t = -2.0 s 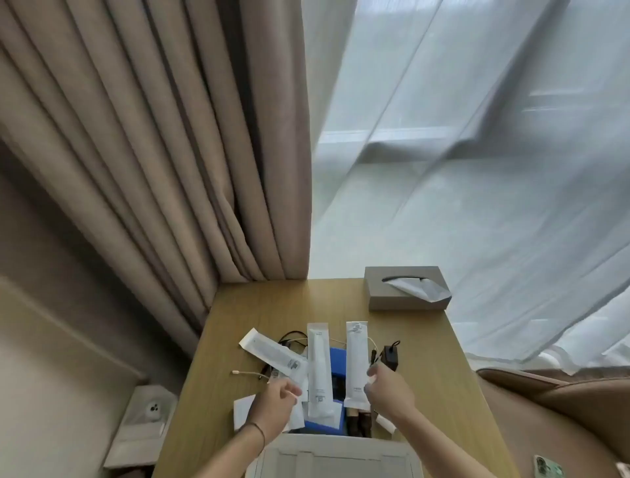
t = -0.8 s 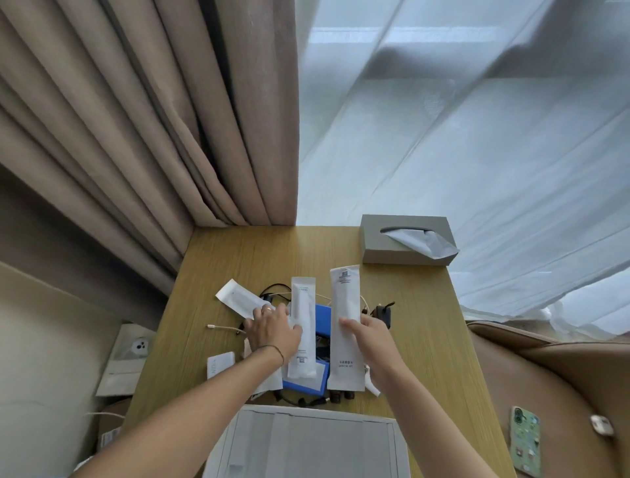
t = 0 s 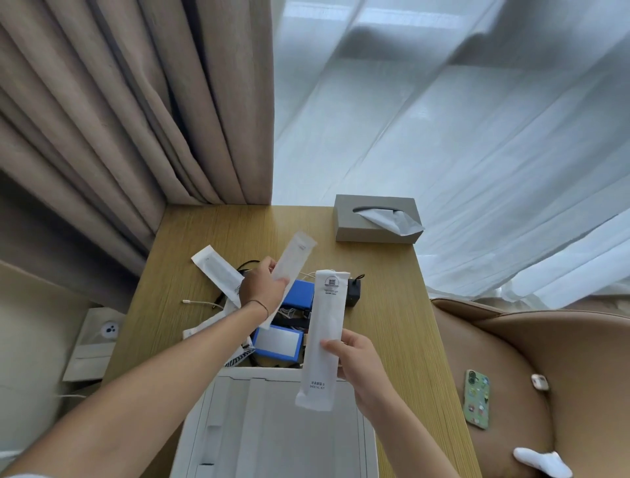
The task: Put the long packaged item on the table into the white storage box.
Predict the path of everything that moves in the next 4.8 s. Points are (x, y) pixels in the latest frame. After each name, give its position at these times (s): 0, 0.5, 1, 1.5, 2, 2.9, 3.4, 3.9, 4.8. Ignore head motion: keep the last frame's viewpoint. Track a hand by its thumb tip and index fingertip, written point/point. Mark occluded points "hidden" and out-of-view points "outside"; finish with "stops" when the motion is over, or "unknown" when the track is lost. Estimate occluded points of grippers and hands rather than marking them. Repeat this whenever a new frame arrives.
long white packet: (324, 340) (297, 401) (280, 451) stops
long white packet: (288, 271) (253, 300) (144, 336) (172, 395) (265, 457) (303, 456) stops
left hand: (286, 277)/(278, 275) (254, 298)/(251, 296) (156, 334)/(148, 318) (174, 391)/(172, 379) (265, 435)/(265, 422) (304, 450)/(295, 438) (294, 435)/(288, 430) (225, 361)/(226, 369) (177, 349)/(184, 345)
right hand: (322, 342)/(315, 335) (297, 422)/(284, 407) (280, 461)/(278, 448) (275, 452)/(280, 452) (312, 425)/(310, 438) (329, 435)/(323, 444) (303, 402)/(297, 408) (256, 315)/(251, 325) (233, 284)/(238, 261)

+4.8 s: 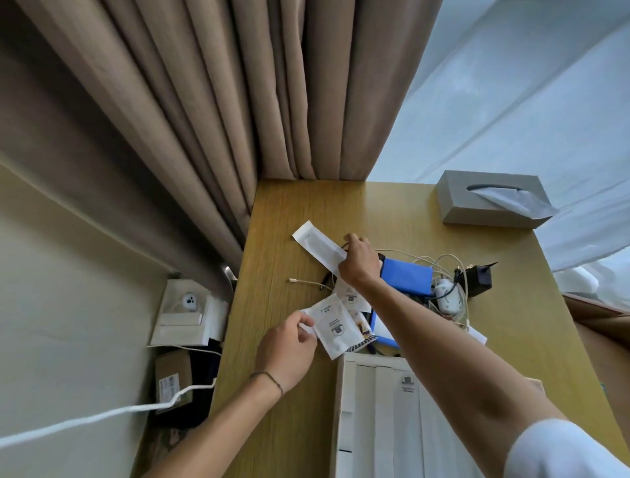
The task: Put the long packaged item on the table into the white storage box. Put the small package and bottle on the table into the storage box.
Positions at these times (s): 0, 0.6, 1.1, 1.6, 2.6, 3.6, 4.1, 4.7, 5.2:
long white comb packet: (323, 248) (366, 271) (449, 357) (481, 450) (455, 425) (462, 403) stops
small white sachet: (334, 325) (338, 324) (339, 324) (341, 326) (435, 431) outside stops
small white sachet: (351, 295) (351, 295) (351, 295) (351, 295) (351, 295) (351, 295) (351, 295) (355, 280) (345, 277)
left hand: (307, 331)/(314, 327) (338, 337)/(317, 290) (335, 329)/(327, 307) (333, 315)/(329, 323) (429, 422)/(424, 420) (420, 453)/(421, 444) (446, 437)/(450, 416) (336, 340)/(347, 333) (314, 346)/(325, 343)
right hand: (343, 265)/(346, 239) (368, 274)/(363, 276) (452, 371)/(444, 356) (495, 445)/(510, 476) (467, 460)/(461, 474) (497, 433)/(500, 448) (471, 364)/(462, 370) (376, 291)/(372, 271) (351, 292)/(365, 258)

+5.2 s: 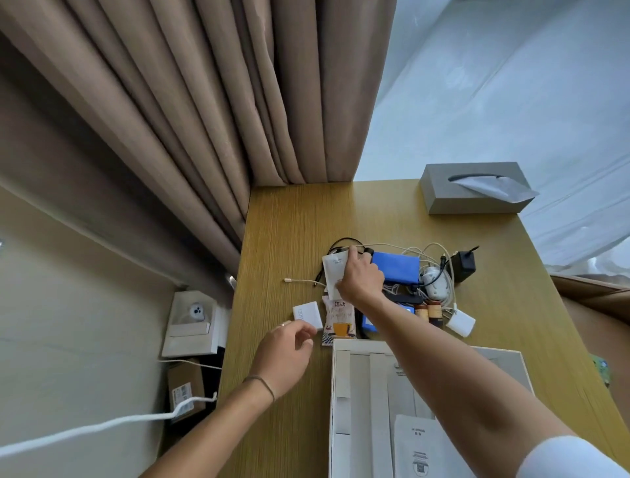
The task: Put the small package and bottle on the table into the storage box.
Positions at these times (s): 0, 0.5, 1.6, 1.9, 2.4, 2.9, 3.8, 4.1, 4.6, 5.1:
small white sachet: (336, 272) (369, 266) (416, 392) stops
white and orange snack packet: (340, 319) (340, 318) (325, 296) (331, 305) (417, 408) (454, 472) stops
small brown bottle: (434, 312) (434, 312) (434, 312) (434, 312) (434, 312) (434, 312) (434, 312) (434, 325) (438, 309) (489, 301)
small brown bottle: (421, 313) (421, 313) (421, 313) (421, 313) (421, 313) (421, 313) (421, 313) (421, 313) (421, 313) (437, 332)
left hand: (307, 337)/(317, 333) (322, 323)/(327, 307) (333, 292)/(323, 286) (335, 290)/(328, 283) (421, 395)/(413, 375) (456, 468)/(445, 439) (439, 358)/(444, 359) (414, 326)/(418, 329) (419, 309)/(423, 312) (430, 326)/(448, 320)
right hand: (343, 286)/(354, 253) (364, 276)/(385, 248) (417, 393)/(415, 388) (410, 387)/(425, 396) (454, 362)/(460, 376) (492, 399)/(489, 410) (459, 307)/(453, 310) (437, 309)/(432, 305) (441, 293)/(453, 301) (497, 299)/(489, 304)

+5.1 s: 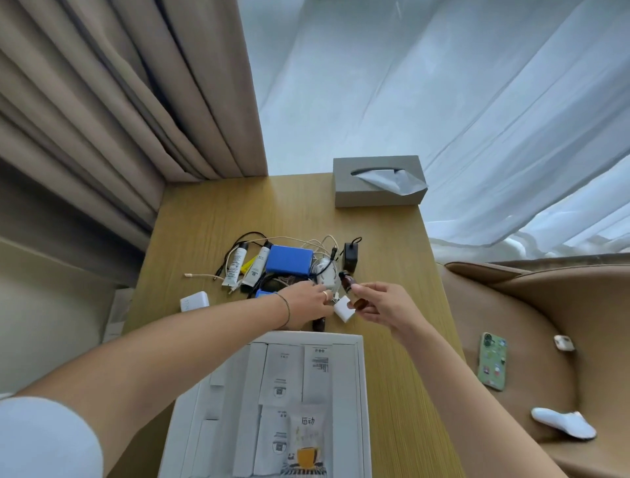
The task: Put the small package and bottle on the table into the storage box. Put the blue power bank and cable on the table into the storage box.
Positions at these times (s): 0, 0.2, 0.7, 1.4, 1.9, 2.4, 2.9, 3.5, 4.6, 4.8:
small brown bottle: (351, 290) (351, 287) (332, 301) (230, 406) (228, 442) stops
small brown bottle: (319, 320) (323, 321) (315, 285) (191, 332) (159, 372) (223, 363) hidden hidden (235, 396) (235, 396)
left hand: (309, 314)/(328, 308) (320, 311)/(332, 308) (319, 294)/(314, 285) (197, 344)/(192, 334) (163, 380)/(150, 352) (223, 371)/(220, 342) (230, 383)/(231, 358) (230, 390)/(231, 388) (261, 302)/(271, 295) (257, 298)/(266, 290)
right hand: (351, 287)/(351, 292) (350, 291)/(349, 294) (321, 322)/(327, 297) (221, 404)/(229, 381) (217, 435)/(221, 424) (231, 426)/(231, 423) (280, 419)/(262, 407) (278, 414)/(260, 405) (340, 311)/(355, 304) (332, 315)/(348, 303)

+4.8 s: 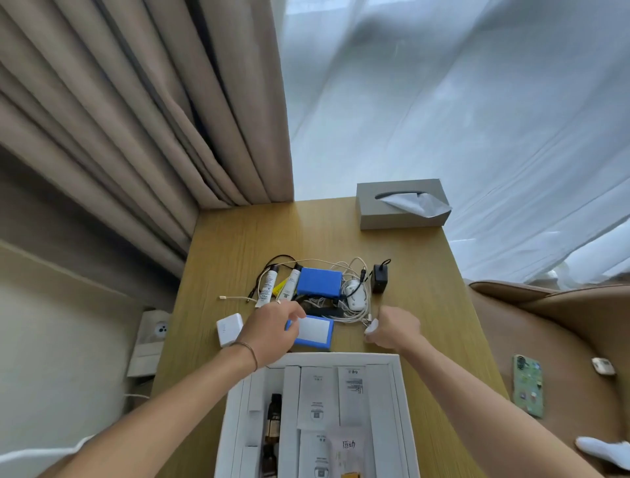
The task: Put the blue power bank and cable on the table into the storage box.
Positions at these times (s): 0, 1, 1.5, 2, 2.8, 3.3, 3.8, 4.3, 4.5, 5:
small white plug adapter: (372, 328) (352, 336) (347, 358) (307, 393) (269, 384) stops
blue power bank with label and black cable: (312, 331) (318, 333) (321, 315) (276, 253) (186, 323) (256, 376) (310, 467) outside outside outside
left hand: (297, 320)/(304, 312) (304, 348)/(318, 312) (312, 335)/(316, 302) (290, 282)/(269, 249) (182, 327)/(209, 301) (241, 365)/(273, 352) (305, 466)/(307, 446) (340, 477)/(337, 450) outside/(335, 451) (329, 470)/(330, 463)
right hand: (366, 337)/(380, 325) (342, 332)/(346, 330) (341, 364)/(341, 354) (296, 401)/(309, 395) (268, 395)/(270, 397) (304, 362)/(293, 367) (338, 393)/(332, 410) (359, 415)/(350, 428) (361, 421)/(351, 429) (358, 419)/(357, 425)

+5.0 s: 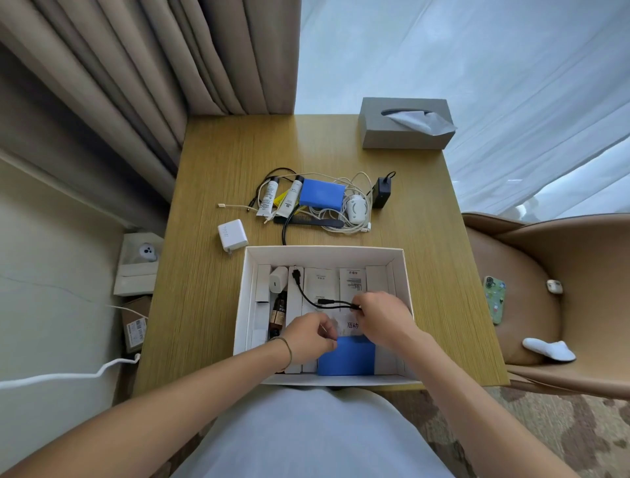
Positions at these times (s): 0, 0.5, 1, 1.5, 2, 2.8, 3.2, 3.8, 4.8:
large white square charger: (232, 235) (232, 235) (236, 234) (242, 234) (234, 234) (242, 250) (274, 279) (275, 341) (278, 353)
white tube with black cap: (288, 199) (288, 199) (288, 199) (288, 199) (288, 199) (283, 209) (274, 173) (326, 270) (309, 342)
left hand: (334, 345)/(334, 339) (287, 247)/(294, 247) (233, 230)/(227, 220) (248, 233)/(232, 225) (223, 212)/(234, 215) (233, 224)/(242, 226) (277, 263)/(270, 253) (286, 337)/(293, 319) (265, 332)/(277, 329)
right hand: (360, 306)/(358, 312) (323, 247)/(313, 249) (297, 221)/(283, 223) (308, 227)/(296, 228) (299, 201)/(288, 197) (295, 203)/(281, 188) (277, 187)/(283, 178) (323, 292)/(332, 271) (307, 321)/(310, 315)

